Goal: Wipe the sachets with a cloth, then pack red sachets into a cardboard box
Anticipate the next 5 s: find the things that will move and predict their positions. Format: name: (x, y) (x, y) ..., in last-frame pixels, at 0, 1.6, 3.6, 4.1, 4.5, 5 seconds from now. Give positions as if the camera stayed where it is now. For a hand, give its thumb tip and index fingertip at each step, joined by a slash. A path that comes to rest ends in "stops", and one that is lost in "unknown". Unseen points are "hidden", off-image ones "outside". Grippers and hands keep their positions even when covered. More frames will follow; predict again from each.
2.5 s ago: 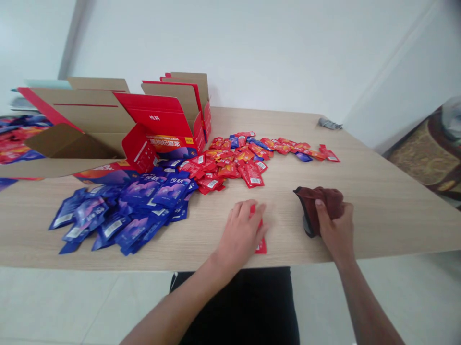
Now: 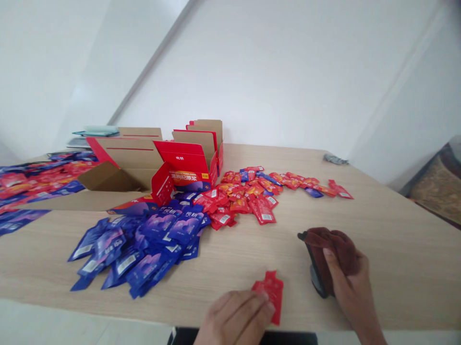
dark red-brown cloth: (328, 255) (315, 267) hidden hidden hidden (336, 264)
blue sachet: hidden hidden hidden (294, 172) (272, 263) (273, 274)
left hand: (262, 322)/(273, 308) (271, 199)/(261, 200) (278, 187)/(278, 182) (292, 172)/(288, 178) (270, 252)/(272, 259) (270, 278)/(270, 263)
right hand: (326, 251)/(339, 244) (314, 259)/(315, 247) unknown

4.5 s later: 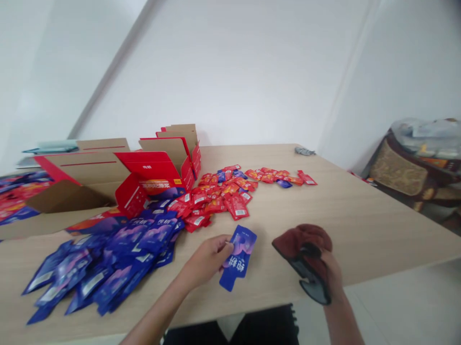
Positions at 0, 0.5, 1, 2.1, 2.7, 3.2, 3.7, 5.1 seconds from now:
dark red-brown cloth: hidden (294, 246) (274, 234) (239, 250) (233, 267) (285, 228) (286, 239) (267, 253)
blue sachet: (238, 256) (244, 266) (241, 265) (237, 275) (237, 287) (237, 275) (236, 282) (230, 267)
left hand: (235, 246)/(240, 252) (240, 270)/(242, 256) (233, 330)/(243, 306) (228, 325)/(242, 309) (227, 325)/(241, 313) (226, 333)/(244, 316) (230, 319)/(241, 306) (230, 317)/(244, 300)

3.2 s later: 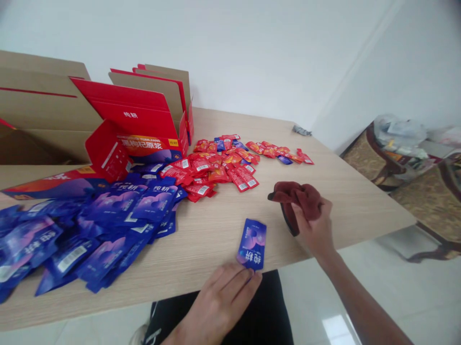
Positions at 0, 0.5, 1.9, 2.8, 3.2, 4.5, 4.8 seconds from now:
dark red-brown cloth: (297, 201) (293, 211) (276, 223) (252, 210) (238, 223) (291, 212) (297, 210)
blue sachet: (252, 244) (253, 250) (240, 237) (238, 244) (238, 249) (239, 244) (241, 242)
left hand: (248, 295)/(263, 279) (250, 284)/(260, 272) (243, 279)/(257, 265) (241, 289)/(251, 276) (240, 289)/(249, 276) (236, 286)/(242, 269) (244, 281)/(242, 256)
right hand: (293, 208)/(309, 196) (293, 210)/(302, 203) (276, 226)/(270, 214) (250, 207)/(248, 194) (235, 224)/(234, 213) (298, 204)/(299, 197) (304, 202)/(302, 197)

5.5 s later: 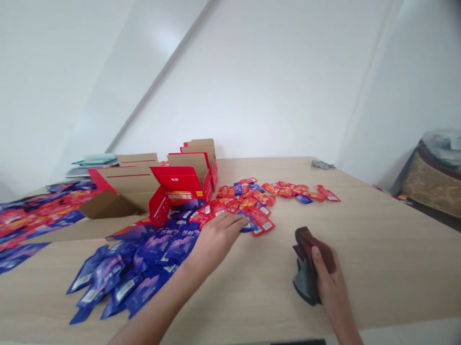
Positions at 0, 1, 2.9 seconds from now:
dark red-brown cloth: (310, 263) (307, 261) (301, 267)
left hand: (238, 232)/(249, 224) (254, 245)/(259, 230) (228, 236)/(219, 241)
right hand: (315, 248)/(314, 244) (313, 246)/(309, 242) (304, 250)/(303, 246)

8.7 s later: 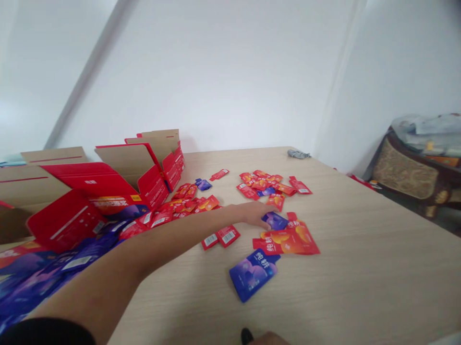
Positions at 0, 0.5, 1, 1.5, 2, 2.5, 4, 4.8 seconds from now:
dark red-brown cloth: hidden outside outside outside (240, 305) (236, 302) (282, 285) outside
blue sachet: (254, 273) (259, 271) (250, 309) outside outside outside (201, 312) outside
left hand: (270, 228)/(278, 214) (251, 291)/(259, 272) outside outside outside outside outside/(160, 306) outside

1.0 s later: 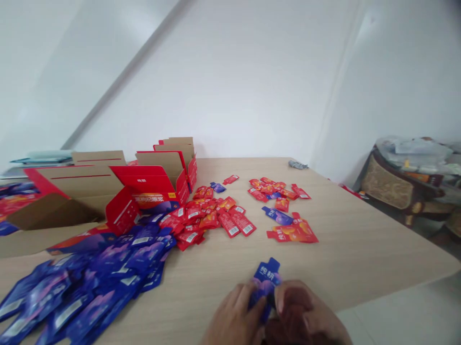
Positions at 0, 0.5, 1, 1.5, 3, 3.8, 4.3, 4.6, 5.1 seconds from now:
dark red-brown cloth: (275, 311) (254, 311) (269, 263) (262, 267) (293, 257) (228, 287) (252, 256) (206, 303) (268, 254)
blue sachet: (265, 283) outside (265, 307) (263, 307) (230, 281) (226, 304) (239, 291) (249, 269) (241, 291)
left hand: (264, 332)/(268, 300) outside/(256, 342) outside/(257, 341) outside/(257, 339) (213, 289)/(210, 268) outside/(225, 327) outside/(224, 333) outside/(221, 340) outside/(224, 327)

